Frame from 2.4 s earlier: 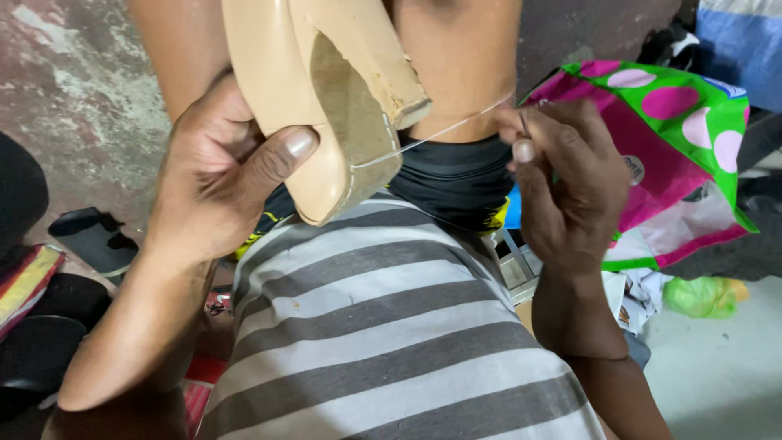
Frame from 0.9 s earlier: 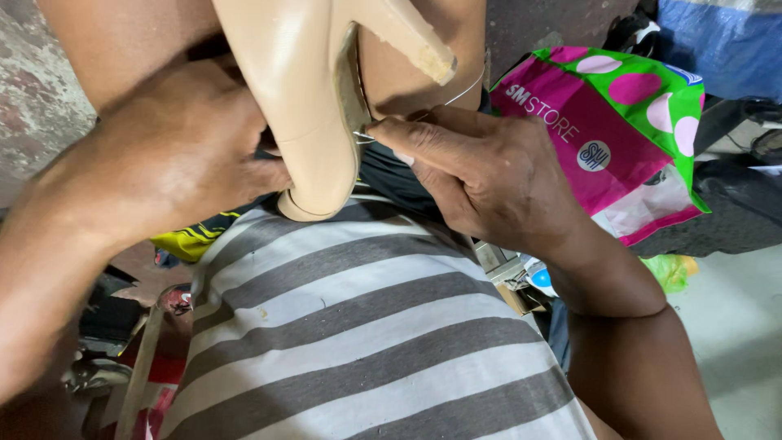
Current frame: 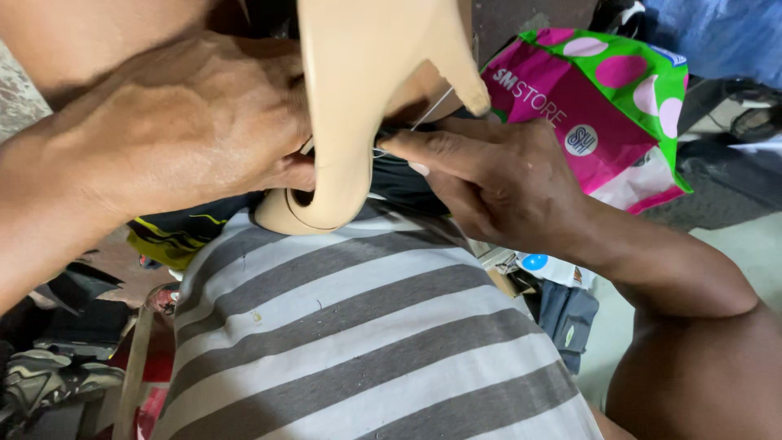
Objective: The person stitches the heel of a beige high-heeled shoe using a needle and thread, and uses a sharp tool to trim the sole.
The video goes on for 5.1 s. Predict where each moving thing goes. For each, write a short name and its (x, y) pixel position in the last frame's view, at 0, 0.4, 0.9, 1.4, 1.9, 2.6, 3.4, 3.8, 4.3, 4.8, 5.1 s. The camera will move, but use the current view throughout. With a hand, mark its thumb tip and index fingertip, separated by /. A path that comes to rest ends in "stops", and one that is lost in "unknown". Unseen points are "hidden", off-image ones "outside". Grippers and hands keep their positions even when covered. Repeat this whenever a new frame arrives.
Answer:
beige high-heeled shoe: (351, 86) (362, 82) (370, 82) (370, 82) (366, 79) (382, 85) (409, 74) (368, 83) (346, 97) (348, 87) (361, 82)
stitching awl with wooden handle: (382, 152) (379, 154) (374, 154) (378, 152) (373, 151) (375, 147) (377, 142) (398, 131) (382, 132) (385, 125) (417, 126)
white thread: (430, 110) (429, 122) (474, 94) (474, 94) (474, 94) (322, 109) (158, 126) (317, 135) (388, 132) (386, 125) (395, 124)
left hand: (325, 190)/(319, 108) (338, 180)/(322, 115) (337, 164)/(337, 109) (326, 141)/(328, 105) (324, 143)/(329, 110) (309, 136)/(320, 114) (359, 176)/(337, 134) (269, 104)/(289, 127) (315, 135)/(338, 115) (324, 136)/(339, 117) (332, 141)/(345, 119)
right hand: (433, 163)/(389, 137) (426, 162)/(386, 138) (406, 169)/(379, 142) (408, 163)/(373, 139) (393, 185)/(385, 137) (396, 157)/(379, 126) (441, 134)/(415, 127) (431, 138)/(405, 121) (410, 142)/(392, 123) (406, 137)/(406, 121) (388, 145)/(441, 122)

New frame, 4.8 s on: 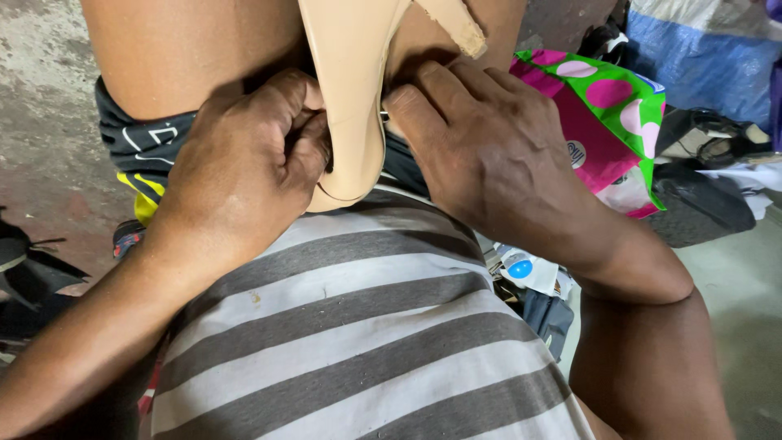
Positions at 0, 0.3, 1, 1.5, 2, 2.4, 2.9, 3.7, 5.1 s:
beige high-heeled shoe: (351, 76) (362, 73) (339, 70) (309, 14) (317, 31) (321, 18) (319, 11) (332, 55) (316, 64)
stitching awl with wooden handle: (385, 115) (414, 118) (473, 124) (442, 154) (529, 155) (495, 124) (462, 135) (411, 152) (426, 160)
white thread: (384, 119) (391, 119) (405, 119) (381, 116) (408, 155) (394, 121) (396, 110) (396, 127) (210, 35)
left hand: (324, 123)/(339, 105) (332, 128)/(346, 107) (335, 162)/(312, 116) (374, 124)/(363, 123) (371, 172)/(400, 45) (394, 185)/(426, 22) (412, 179)/(431, 0) (318, 134)/(323, 128) (306, 135)/(318, 110)
right hand: (404, 128)/(406, 111) (386, 136)/(437, 116) (441, 133)/(509, 133) (393, 190)/(423, 128) (458, 162)/(462, 162) (484, 100)/(488, 106) (567, 119)/(570, 102) (353, 178)/(384, 92) (381, 185)/(418, 81)

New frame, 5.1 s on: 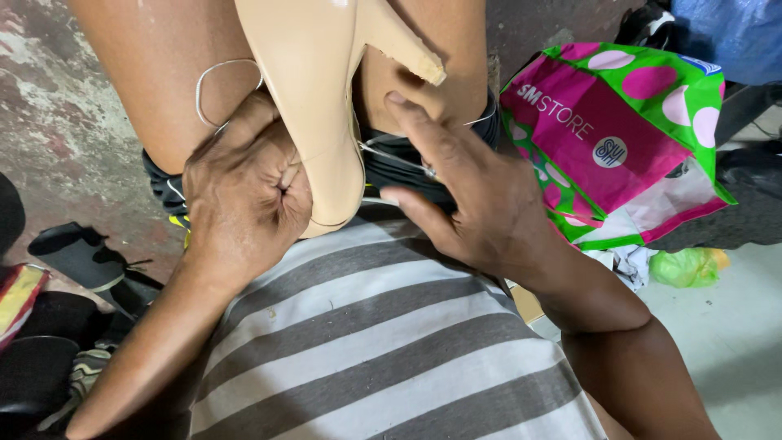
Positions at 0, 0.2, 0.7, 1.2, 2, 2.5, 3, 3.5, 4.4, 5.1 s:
beige high-heeled shoe: (315, 88) (316, 91) (308, 95) (311, 88) (311, 85) (289, 97) (304, 89) (316, 88) (335, 91) (334, 92)
stitching awl with wooden handle: (425, 170) (425, 170) (473, 130) (535, 77) (512, 101) (432, 128) (359, 152) (367, 143) (365, 133) (361, 129)
white thread: (220, 73) (379, 136) (413, 147) (396, 145) (385, 135) (430, 133) (437, 131) (439, 120) (468, 104) (477, 104)
left hand: (311, 154)/(320, 130) (310, 152)/(318, 132) (256, 151)/(260, 164) (320, 164)/(323, 126) (319, 143)/(319, 119) (269, 134)/(273, 80) (295, 135)/(298, 92) (313, 135)/(308, 90) (344, 160)/(317, 99) (340, 149)/(327, 99)
right hand: (385, 197)/(408, 96) (373, 164)/(391, 101) (469, 149)/(478, 156) (517, 106)/(493, 138) (494, 128)/(467, 147) (526, 148)/(513, 113) (398, 169)/(373, 142) (425, 161)/(381, 130) (396, 145)/(371, 121) (389, 137)/(372, 115)

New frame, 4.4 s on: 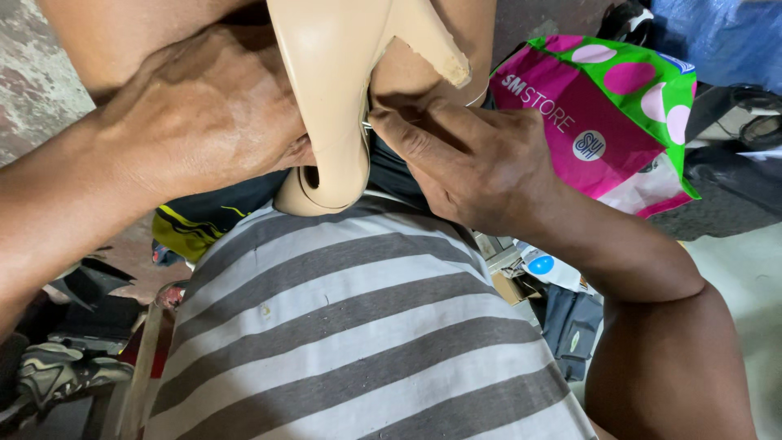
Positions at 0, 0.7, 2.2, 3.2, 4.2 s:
beige high-heeled shoe: (336, 79) (335, 80) (363, 96) (336, 77) (346, 85)
stitching awl with wooden handle: (368, 125) (364, 120) (396, 128) (379, 117) (467, 121)
white thread: (474, 98) (484, 98) (281, 145) (379, 120) (418, 114)
left hand: (343, 152)/(317, 87) (339, 140)/(327, 87) (240, 141)/(255, 154) (335, 124)/(339, 98) (295, 133)/(278, 93)
right hand: (397, 138)/(375, 111) (392, 129)/(376, 105) (423, 131)/(412, 124) (404, 131)/(402, 109) (463, 106)/(523, 123)

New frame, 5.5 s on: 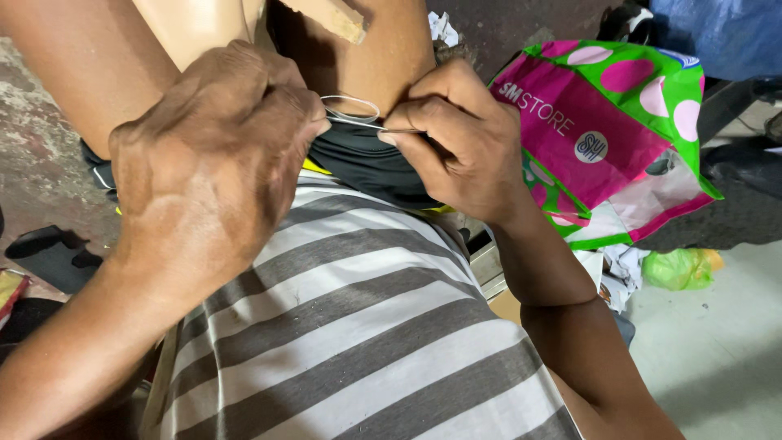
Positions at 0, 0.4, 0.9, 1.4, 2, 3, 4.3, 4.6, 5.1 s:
beige high-heeled shoe: (217, 24) (215, 27) (259, 42) (230, 26) (237, 44) (271, 88) (283, 82) (281, 69) (252, 69)
stitching awl with wooden handle: (397, 131) (418, 141) (454, 164) (447, 168) (464, 110) (431, 162) (354, 134) (360, 150) (370, 141)
white thread: (352, 110) (359, 120) (344, 132) (351, 155) (350, 121) (370, 131) (206, 132) (351, 118) (330, 126)
left hand: (306, 106)/(304, 101) (308, 99)/(304, 71) (274, 98)/(268, 116) (283, 147)/(278, 61) (355, 198)/(312, 46) (219, 136)/(195, 81) (65, 132)/(57, 173) (273, 139)/(250, 101) (272, 127)/(261, 107)
right hand: (381, 129)/(394, 119) (389, 144)/(406, 134) (394, 158)/(404, 153) (403, 188)/(417, 189) (445, 87)/(453, 85) (408, 178)/(407, 111) (298, 173)/(326, 84) (315, 177)/(344, 60) (326, 147)/(333, 64)

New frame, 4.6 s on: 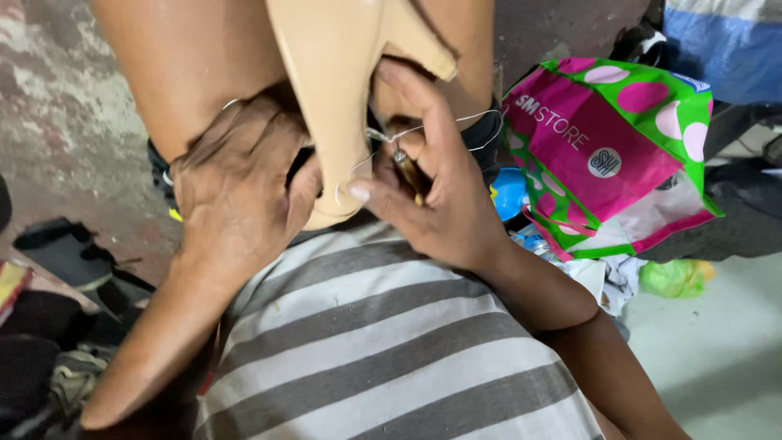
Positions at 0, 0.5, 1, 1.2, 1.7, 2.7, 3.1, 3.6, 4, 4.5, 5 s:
beige high-heeled shoe: (335, 83) (308, 82) (313, 85) (322, 85) (320, 82) (330, 75) (349, 78) (323, 104) (321, 103) (327, 102) (329, 103)
stitching awl with wooden handle: (403, 165) (416, 158) (414, 164) (438, 154) (513, 124) (479, 136) (474, 140) (419, 151) (373, 159) (364, 164) (374, 150)
white thread: (397, 133) (378, 140) (372, 140) (379, 139) (391, 150) (396, 150) (400, 164) (420, 150) (365, 169) (453, 142) (415, 134)
left hand: (320, 149)/(303, 112) (321, 138)/(312, 119) (288, 146)/(259, 170) (289, 159)/(289, 132) (324, 145)/(279, 161) (346, 139)/(331, 118) (321, 148)/(308, 130) (304, 126)/(302, 85) (291, 138)/(295, 81) (295, 143)/(301, 75) (320, 144)/(315, 87)
right hand: (357, 189)/(395, 77) (369, 160)/(391, 83) (387, 161)/(408, 137) (395, 155)/(407, 138) (508, 128)/(483, 140) (459, 150)/(455, 149) (446, 128)/(446, 139) (546, 145)/(533, 113) (413, 175)/(392, 152) (420, 180)/(389, 157) (415, 161)/(389, 136)

